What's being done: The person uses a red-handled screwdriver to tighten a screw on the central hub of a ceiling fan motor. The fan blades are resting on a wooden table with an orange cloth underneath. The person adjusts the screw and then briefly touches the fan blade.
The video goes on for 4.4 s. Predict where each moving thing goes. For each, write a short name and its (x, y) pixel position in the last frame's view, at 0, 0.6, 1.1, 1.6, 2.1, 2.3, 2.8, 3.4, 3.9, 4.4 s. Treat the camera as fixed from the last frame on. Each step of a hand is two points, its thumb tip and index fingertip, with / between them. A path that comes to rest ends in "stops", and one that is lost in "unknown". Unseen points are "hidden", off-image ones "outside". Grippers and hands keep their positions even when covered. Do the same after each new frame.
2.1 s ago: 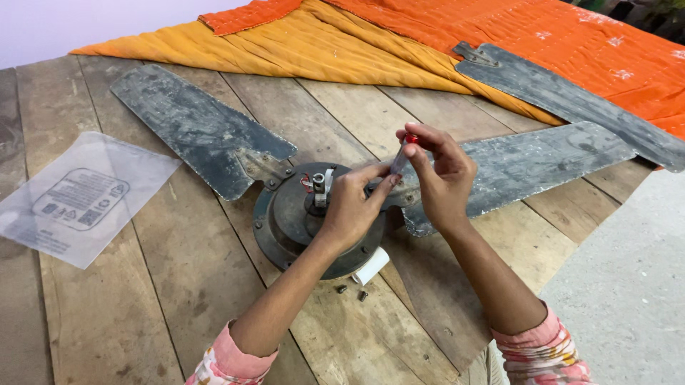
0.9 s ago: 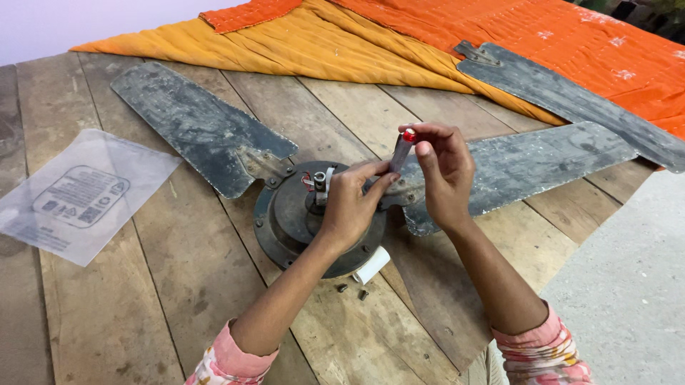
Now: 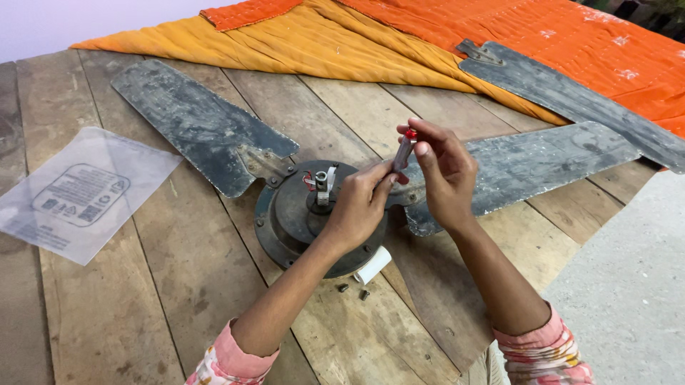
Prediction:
left hand: (394, 176)/(404, 164) (397, 177)/(402, 166) (401, 180)/(396, 167) (399, 174)/(400, 155) (397, 176)/(399, 160) (403, 176)/(401, 156) (399, 176)/(399, 148) (398, 176)/(400, 160) stops
right hand: (418, 145)/(414, 121) (419, 145)/(428, 133) (407, 151)/(426, 139) (410, 151)/(423, 132) (415, 147)/(411, 125) (411, 149)/(419, 129) (413, 148)/(411, 130) (420, 147)/(415, 129) (422, 150)/(414, 125) (415, 151)/(415, 134)

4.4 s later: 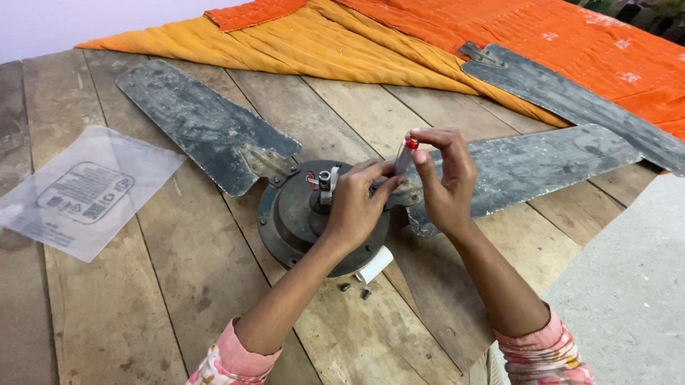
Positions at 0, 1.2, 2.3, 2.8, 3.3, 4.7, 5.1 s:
right hand: (415, 151)/(415, 134) (408, 158)/(396, 134) (383, 153)/(400, 134) (400, 135)/(422, 145) (400, 132)/(423, 148) (403, 141)/(408, 122) (402, 142)/(398, 127)

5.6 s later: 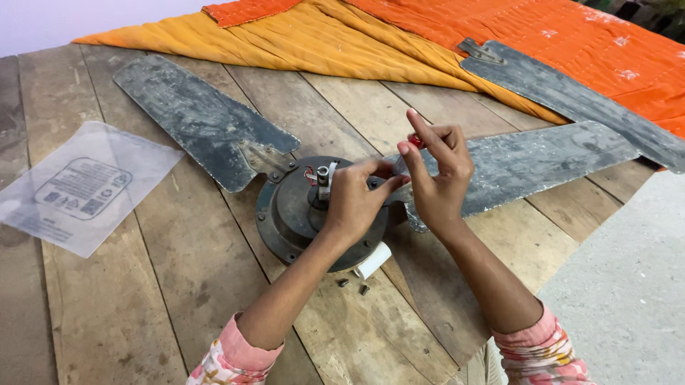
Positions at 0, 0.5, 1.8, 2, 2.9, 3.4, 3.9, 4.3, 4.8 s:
right hand: (402, 143)/(413, 113) (410, 142)/(411, 123) (416, 141)/(415, 123) (411, 142)/(414, 127) (419, 141)/(422, 121) (416, 146)/(418, 128) (410, 148)/(419, 130) (417, 144)/(425, 121) (412, 143)/(424, 127)

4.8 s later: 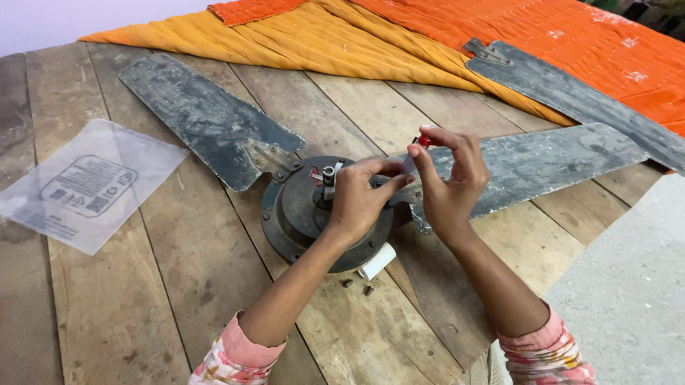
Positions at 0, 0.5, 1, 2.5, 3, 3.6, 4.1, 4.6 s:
right hand: (413, 144)/(425, 128) (403, 158)/(413, 136) (426, 138)/(428, 114) (425, 144)/(423, 127) (416, 147)/(426, 123) (416, 144)/(427, 132) (418, 146)/(422, 128) (423, 143)/(427, 118)

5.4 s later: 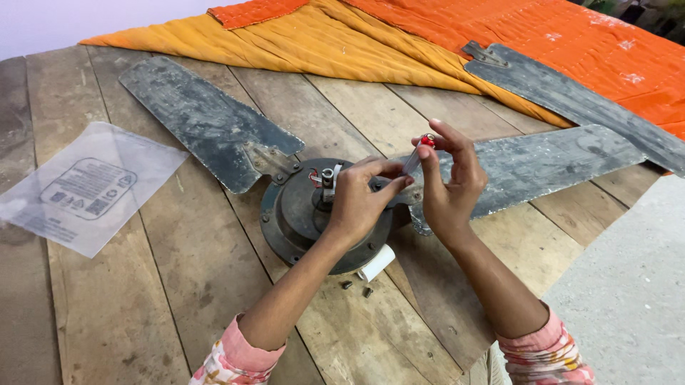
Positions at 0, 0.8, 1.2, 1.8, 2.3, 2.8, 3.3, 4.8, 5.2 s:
right hand: (423, 145)/(434, 125) (428, 142)/(428, 123) (418, 149)/(424, 123) (416, 149)/(421, 128) (415, 149)/(420, 131) (406, 154)/(421, 127) (422, 146)/(425, 121) (416, 151)/(422, 129) (418, 155)/(422, 131)

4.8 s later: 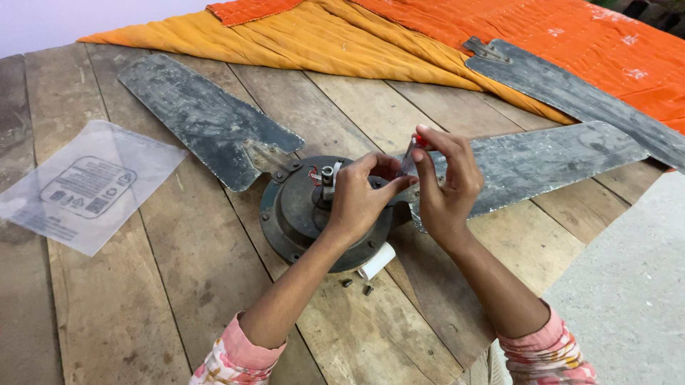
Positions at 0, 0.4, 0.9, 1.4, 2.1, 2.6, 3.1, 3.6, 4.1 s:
red-capped screwdriver: (407, 164) (408, 162) (408, 162) (401, 157) (398, 155) (405, 158) (400, 153) (396, 143) (395, 144)
left hand: (412, 179)/(399, 168) (409, 179)/(399, 169) (407, 176)/(398, 169) (402, 173)/(399, 165) (402, 170)/(396, 162) (408, 175)/(399, 169) (401, 165)/(393, 152) (398, 154)/(395, 140) (394, 156)/(389, 146)
right hand: (415, 150)/(422, 128) (417, 154)/(421, 130) (409, 154)/(423, 130) (430, 146)/(431, 116) (393, 207)/(387, 190) (379, 314)/(374, 303) (417, 169)/(436, 120) (402, 129)/(409, 100) (401, 133)/(405, 102)

